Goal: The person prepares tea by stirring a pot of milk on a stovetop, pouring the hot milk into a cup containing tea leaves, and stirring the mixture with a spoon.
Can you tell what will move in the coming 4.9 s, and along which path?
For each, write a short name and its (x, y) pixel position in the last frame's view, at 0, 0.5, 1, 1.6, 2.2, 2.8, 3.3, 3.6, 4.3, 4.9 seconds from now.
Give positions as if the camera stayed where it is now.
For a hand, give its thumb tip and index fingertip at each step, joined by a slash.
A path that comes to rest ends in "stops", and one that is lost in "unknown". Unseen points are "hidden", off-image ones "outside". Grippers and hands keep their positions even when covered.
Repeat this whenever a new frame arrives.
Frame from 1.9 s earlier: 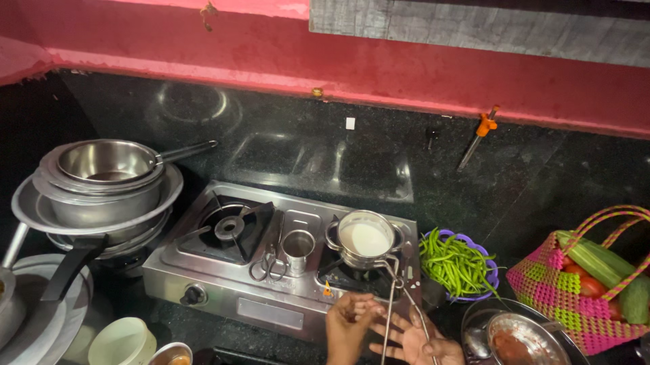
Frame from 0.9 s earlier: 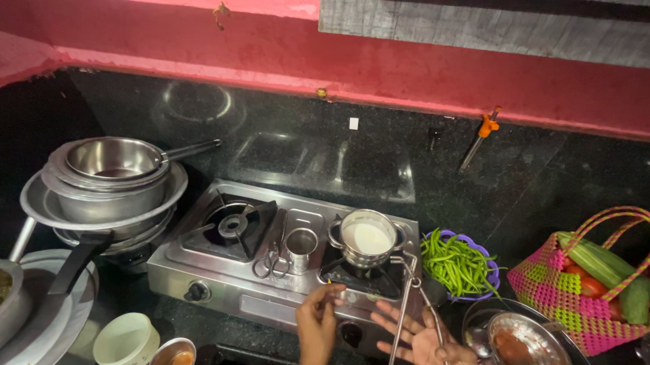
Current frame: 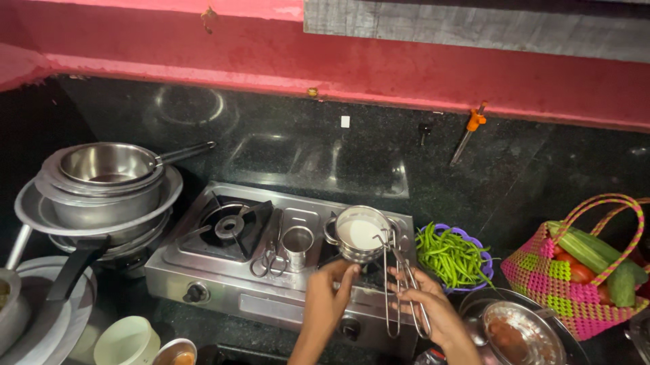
steel wire tongs: (401, 282) (399, 268) (423, 279) (416, 284) stops
left hand: (355, 270)/(354, 272) (364, 254)/(343, 214) (349, 266)/(317, 227) unknown
right hand: (404, 293)/(396, 274) (399, 276)/(394, 259) (417, 278)/(413, 261) (413, 287)/(410, 270) (412, 293)/(411, 273) (417, 292)/(414, 273) (419, 293)/(415, 273) (415, 292)/(412, 274) stops

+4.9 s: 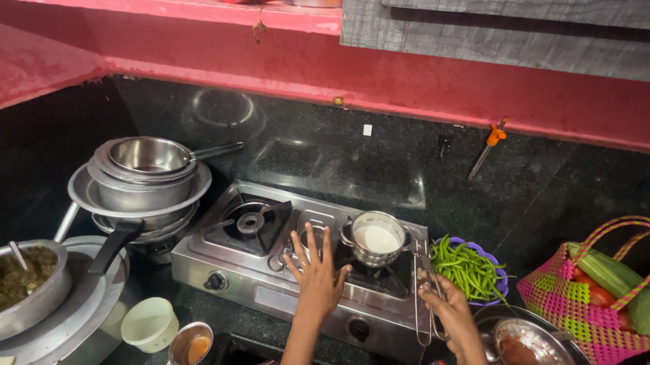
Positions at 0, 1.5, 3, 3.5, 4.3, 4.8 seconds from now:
steel wire tongs: (427, 290) (369, 253) (405, 294) (405, 300) (416, 295) (411, 262)
small two-handled steel pot: (376, 238) (376, 238) (376, 238) (376, 238) (374, 243) (373, 212)
left hand: (349, 267)/(324, 228) (378, 262)/(372, 252) (404, 298)/(402, 281) (404, 296)/(408, 286) (364, 289)/(371, 285) (298, 275)/(306, 271)
right hand: (421, 293)/(420, 276) (437, 260)/(436, 255) (408, 294)/(407, 287) (401, 288)/(399, 285) (409, 301)/(409, 296) (402, 265)/(403, 260)

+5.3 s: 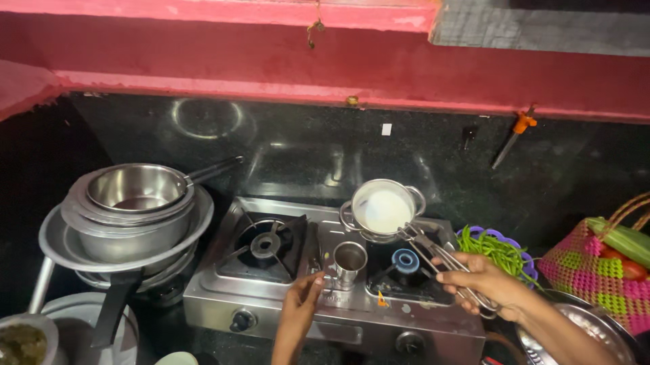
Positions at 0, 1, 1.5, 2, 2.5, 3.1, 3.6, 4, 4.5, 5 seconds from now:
steel wire tongs: (445, 268) (408, 266) (404, 261) (407, 263) (409, 261) (408, 265) (407, 271) (410, 275) (411, 271) (473, 287)
small two-handled steel pot: (383, 210) (353, 213) (350, 215) (355, 216) (356, 208) (354, 210) (352, 216) (352, 221) (357, 217) (410, 225)
left hand: (319, 280)/(323, 275) (332, 272)/(327, 265) (328, 272)/(324, 267) (330, 272)/(327, 267) (330, 272)/(328, 267) (336, 271)/(335, 263) (338, 271)/(336, 264) (334, 270)/(334, 264) (335, 270)/(334, 263) (404, 306)/(405, 312)
right hand: (440, 276)/(435, 266) (414, 291)/(411, 272) (415, 294)/(414, 273) (421, 298)/(418, 273) (425, 295)/(422, 269) (424, 295)/(423, 272) (426, 300)/(426, 272) (430, 302)/(430, 273) (430, 304)/(432, 274) (475, 296)/(469, 287)

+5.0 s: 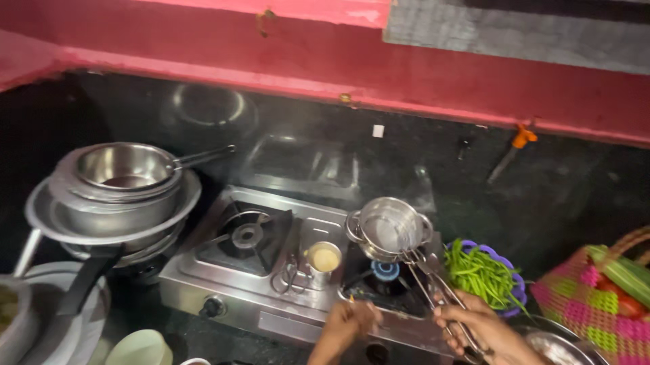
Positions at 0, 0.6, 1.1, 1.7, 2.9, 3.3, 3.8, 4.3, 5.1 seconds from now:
steel wire tongs: (439, 299) (431, 315) (430, 316) (454, 316) (447, 315) (434, 310) (435, 315) (442, 308) (442, 303)
small two-handled steel pot: (389, 229) (385, 249) (384, 248) (398, 245) stops
left hand: (370, 311)/(371, 316) (368, 350)/outside (374, 346)/(391, 359) (375, 353)/outside (438, 354)/(440, 343) outside/(429, 340) (447, 363)/(449, 347) (460, 349)/(453, 340) (392, 305)/(384, 297)
right hand: (438, 308)/(435, 298) (432, 313)/(432, 296) (442, 332)/(432, 312) (454, 340)/(455, 313) (449, 293)/(446, 279) (436, 275)/(438, 269) (441, 256)/(446, 266) (444, 245)/(447, 247) (417, 280)/(402, 261)

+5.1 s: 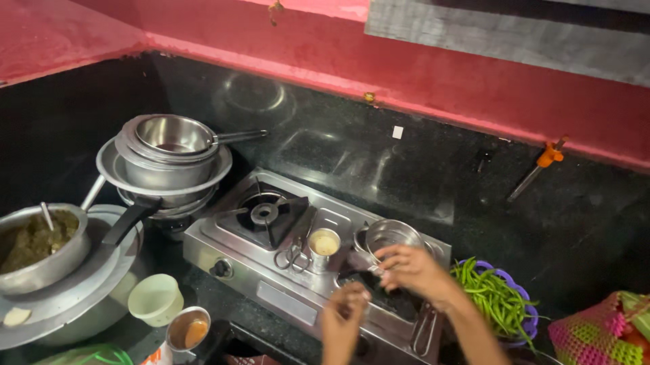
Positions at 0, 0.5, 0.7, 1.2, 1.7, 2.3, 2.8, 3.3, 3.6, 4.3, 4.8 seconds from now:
small steel spoon: (375, 269) (313, 258) (310, 255) (311, 222) (317, 224) (325, 242) (323, 244) (325, 242) stops
left hand: (365, 299)/(361, 291) (313, 265)/(320, 264) (304, 257)/(311, 254) (293, 256)/(295, 251) (299, 244)/(299, 238) stops
right hand: (388, 277)/(380, 258) (321, 274)/(330, 257) (329, 275)/(329, 269) (325, 225)/(327, 215) (325, 223)/(323, 218) (333, 239)/(335, 236) (334, 244)/(333, 239) (335, 244)/(336, 243) stops

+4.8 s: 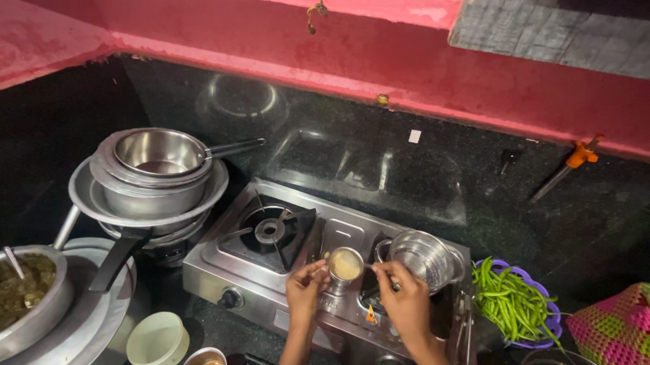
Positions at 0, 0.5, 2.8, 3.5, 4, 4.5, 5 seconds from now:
small steel spoon: (368, 266) (371, 264) hidden (357, 267) (349, 270) (359, 262) (374, 273)
left hand: (325, 269)/(324, 261) (319, 266)/(318, 257) (308, 265)/(310, 258) (321, 270)/(323, 259) (325, 272)/(327, 258) (325, 271)/(326, 258) (322, 278)/(324, 266)

